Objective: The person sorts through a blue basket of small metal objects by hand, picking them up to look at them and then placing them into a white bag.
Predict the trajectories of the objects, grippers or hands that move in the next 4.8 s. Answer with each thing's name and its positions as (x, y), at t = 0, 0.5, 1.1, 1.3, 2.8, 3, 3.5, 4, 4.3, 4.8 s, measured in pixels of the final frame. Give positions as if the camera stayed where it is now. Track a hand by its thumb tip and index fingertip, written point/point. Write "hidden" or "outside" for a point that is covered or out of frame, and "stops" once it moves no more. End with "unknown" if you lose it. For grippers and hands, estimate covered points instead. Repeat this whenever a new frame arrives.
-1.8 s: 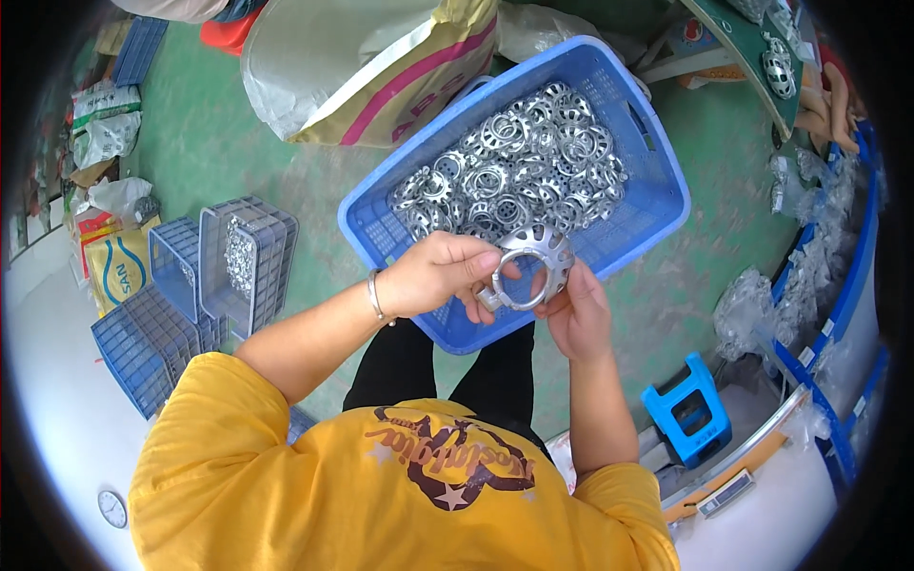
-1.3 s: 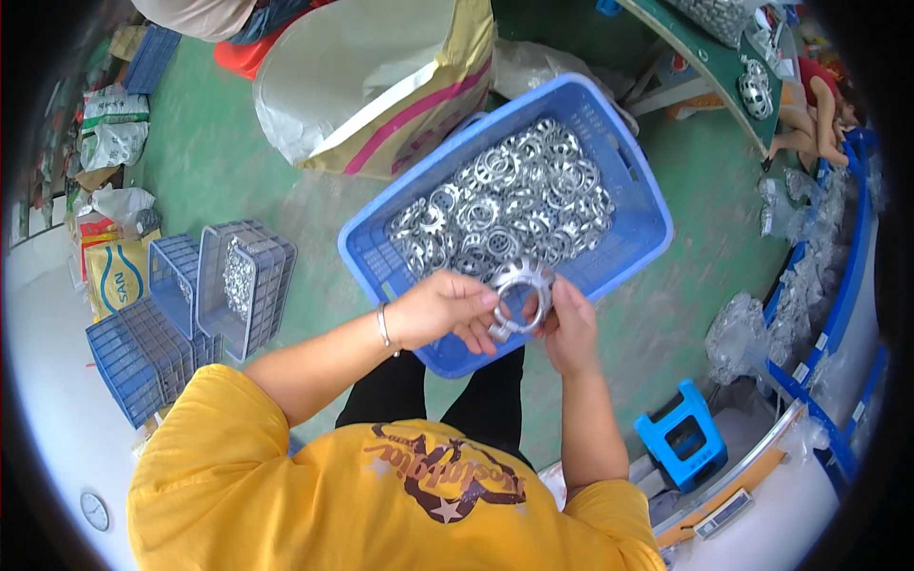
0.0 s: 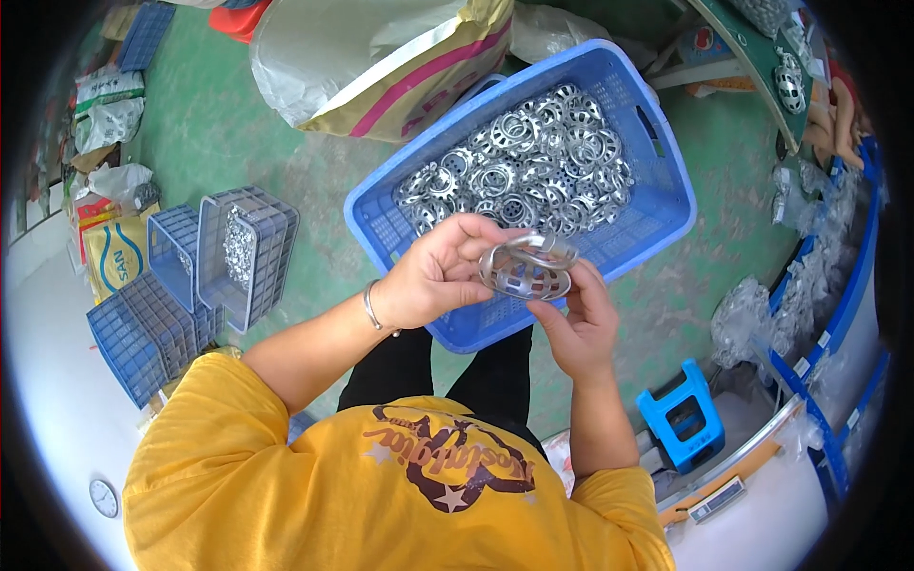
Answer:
slotted metal ring: (527, 267) (507, 262) (336, 49) hidden hidden hidden hidden hidden hidden hidden
slotted metal ring: hidden hidden hidden hidden (519, 248) (522, 253) (329, 79) hidden hidden hidden
slotted metal ring: hidden hidden hidden hidden hidden hidden hidden (509, 236) (516, 246) (521, 258)
left hand: (488, 295)/(505, 235) (481, 286)/(489, 227) (326, 61)/(322, 37) (353, 73)/(356, 64) (492, 268)/(501, 199) (490, 276)/(498, 193) (319, 62)/(322, 42) (338, 50)/(338, 45) (480, 218)/(491, 237) (499, 244)/(513, 220)
right hand: (532, 304)/(558, 253) (517, 296)/(542, 252) (538, 244)/(539, 243) (531, 247)/(533, 246) (559, 258)/(559, 231) (553, 249)/(543, 225) (530, 233)/(542, 219) (520, 229)/(520, 231) (530, 252)/(537, 229) (565, 255)/(547, 248)

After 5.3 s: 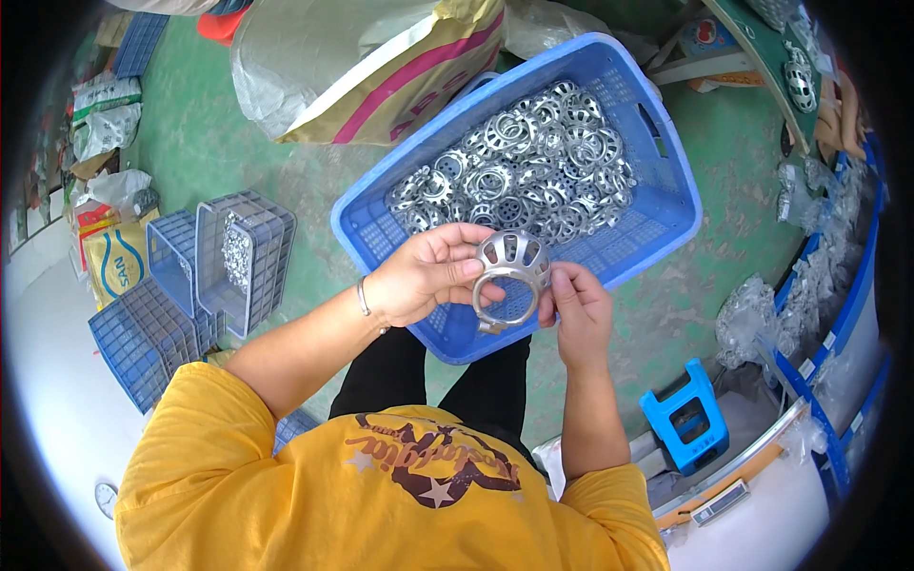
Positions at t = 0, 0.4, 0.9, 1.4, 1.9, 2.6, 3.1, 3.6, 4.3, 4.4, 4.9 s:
slotted metal ring: (510, 277) (497, 274) (498, 246) (322, 60) hidden hidden hidden hidden hidden hidden hidden
slotted metal ring: hidden hidden hidden hidden (487, 189) (517, 267) (529, 267) (498, 255) (371, 122) (290, 60) (371, 122)
left hand: (478, 260)/(496, 237) (462, 246)/(485, 239) (466, 279)/(480, 204) (350, 108)/(304, 55) (316, 62)/(318, 50) (489, 246)/(504, 243) (502, 282)/(511, 239) (461, 261)/(475, 222) (324, 135)/(326, 107) (261, 73)/(269, 51) (338, 114)/(353, 96)
right hand: (559, 271)/(544, 271) (543, 266)/(534, 275) (526, 276)/(541, 238) (532, 253)/(531, 238) (498, 191)/(511, 202) (534, 257)/(550, 240) (582, 258)/(536, 267) (527, 282)/(546, 239) (535, 236)/(539, 223) (533, 229)/(539, 217) (535, 187)/(535, 182)

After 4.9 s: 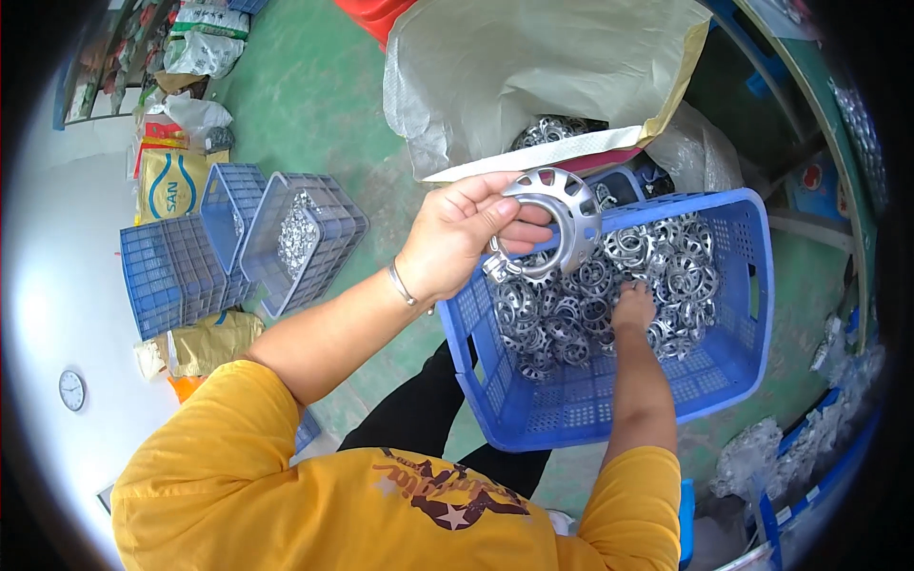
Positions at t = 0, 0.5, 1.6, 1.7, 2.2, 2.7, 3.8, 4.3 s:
slotted metal ring: (546, 223) (513, 61) hidden hidden hidden hidden hidden hidden
slotted metal ring: hidden hidden (623, 399) (621, 404) (606, 438) (483, 35) hidden hidden
slotted metal ring: hidden hidden hidden hidden hidden hidden (598, 367) (606, 388)
left hand: (516, 199)/(531, 178) (484, 60)/(487, 35) (611, 401)/(628, 385) (602, 418)/(630, 386) (578, 428)/(632, 384) (494, 67)/(475, 31) (582, 373)/(599, 351) (581, 403)/(610, 362)
right hand: (626, 297)/(626, 291) (619, 309)/(622, 301) (668, 414)/(650, 394) (658, 416)/(632, 398) (633, 460)/(640, 426) (631, 348)/(638, 335) (607, 414)/(632, 402) (607, 421)/(621, 394)

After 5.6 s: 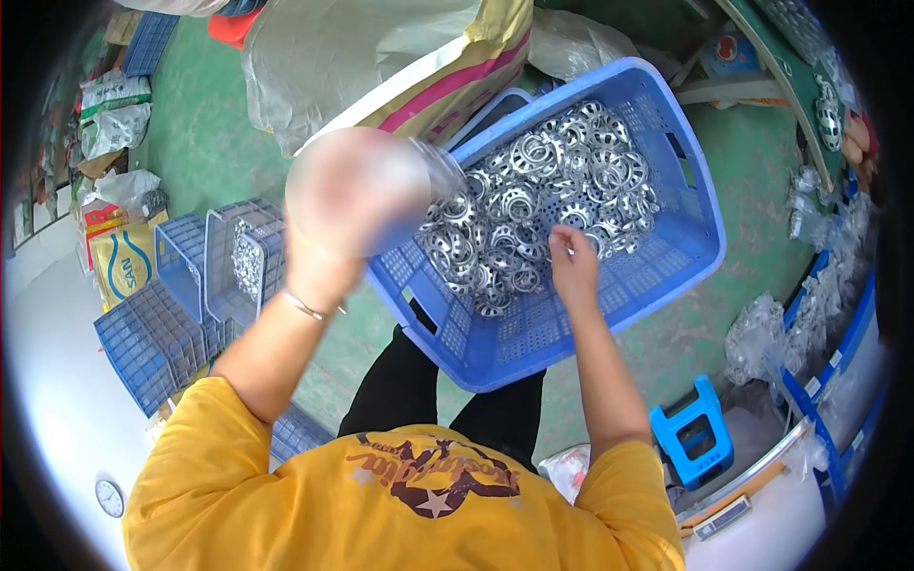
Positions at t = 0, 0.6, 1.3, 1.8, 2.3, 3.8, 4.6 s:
slotted metal ring: hidden (511, 236) (557, 308) (547, 314) (366, 101) hidden hidden
slotted metal ring: hidden hidden hidden hidden hidden (527, 309) (411, 93)
left hand: (392, 190)/(370, 145) (383, 110)/(378, 101) (531, 323)/(551, 283) (520, 324)/(533, 259) (340, 110)/(343, 74) (501, 335)/(528, 300) (354, 128)/(366, 116)
right hand: (548, 248)/(556, 229) (517, 246)/(524, 225) (595, 314)/(565, 303) (564, 333)/(568, 322) (562, 295)/(558, 286) (578, 300)/(532, 310) (535, 291)/(530, 273)

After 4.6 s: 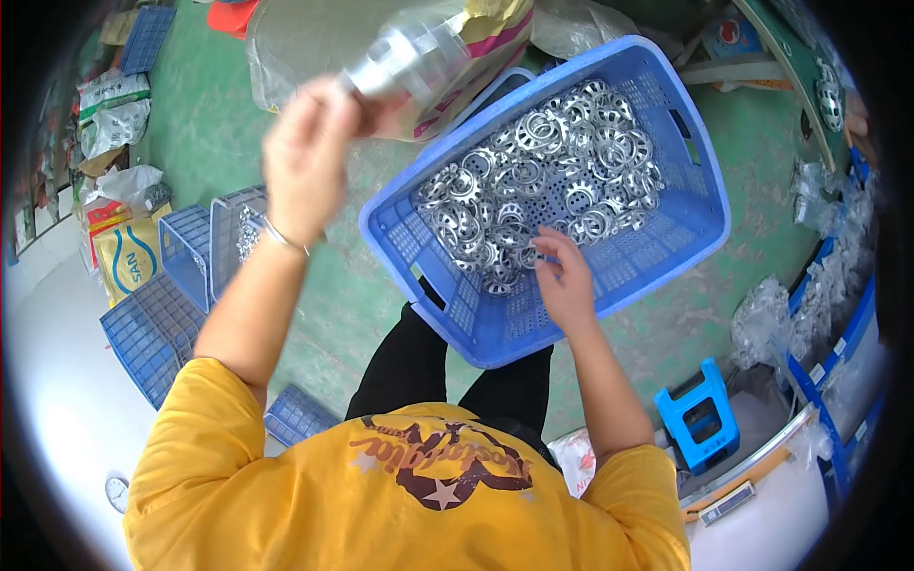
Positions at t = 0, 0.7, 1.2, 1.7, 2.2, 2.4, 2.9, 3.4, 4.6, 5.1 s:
slotted metal ring: hidden (532, 201) (542, 248) (532, 270) (503, 273) (424, 199) hidden hidden hidden hidden
slotted metal ring: hidden hidden hidden hidden hidden hidden (517, 185) (519, 259) (401, 63) hidden
left hand: (353, 100)/(366, 89) (351, 79)/(355, 60) (512, 277)/(526, 251) (508, 267)/(525, 231) (492, 288)/(503, 244) (402, 184)/(407, 159) (338, 51)/(337, 35) (483, 236)/(496, 246) (361, 72)/(355, 44) (355, 84)/(358, 64)
right hand: (540, 265)/(535, 247) (525, 204)/(529, 210) (589, 255)/(554, 242) (562, 297)/(564, 267) (515, 307)/(534, 261) (517, 262)/(522, 242) (497, 197)/(508, 192) (559, 236)/(533, 242) (552, 266)/(556, 245) (518, 245)/(522, 233)

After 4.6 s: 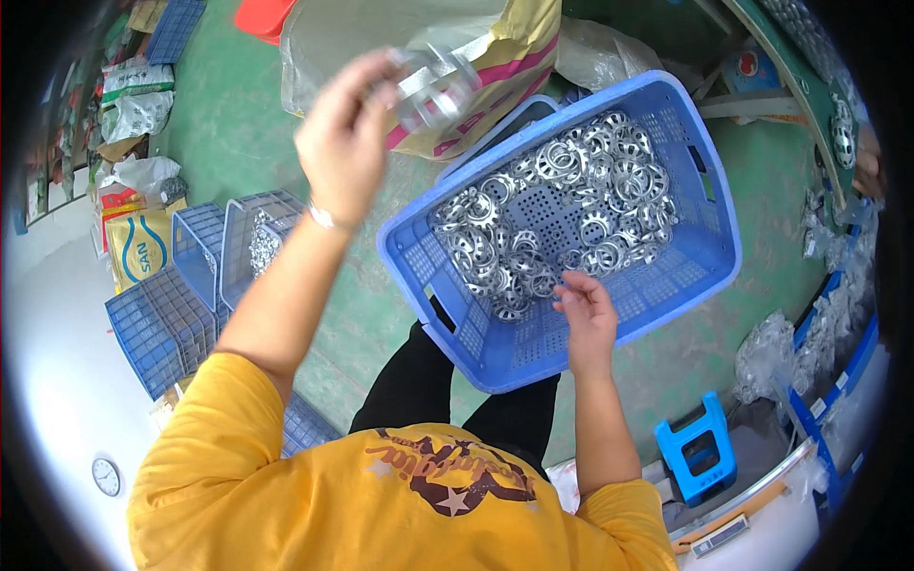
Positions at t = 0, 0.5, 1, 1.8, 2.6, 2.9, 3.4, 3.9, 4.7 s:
slotted metal ring: hidden hidden (535, 291) (555, 310) (430, 182) (380, 49) hidden hidden hidden
slotted metal ring: hidden hidden hidden hidden hidden hidden (535, 275) (544, 303) (556, 308)
large white and yellow sack with pink stripe: (426, 69) (426, 69) (426, 69) (426, 69) (426, 69) (416, 88) (414, 66) (468, 88) (418, 77)
left hand: (393, 94)/(389, 66) (385, 105)/(391, 85) (485, 272)/(494, 282) (521, 321)/(536, 300) (405, 158)/(412, 135) (366, 57)/(369, 35) (395, 76)/(363, 18) (464, 187)/(481, 160) (514, 296)/(530, 248)
right hand: (564, 296)/(569, 276) (531, 272)/(536, 260) (564, 296)/(538, 290) (569, 338)/(570, 314) (551, 289)/(550, 273) (545, 285)/(547, 271) (543, 289)/(549, 281) (559, 322)/(569, 294) (596, 310)/(586, 272)

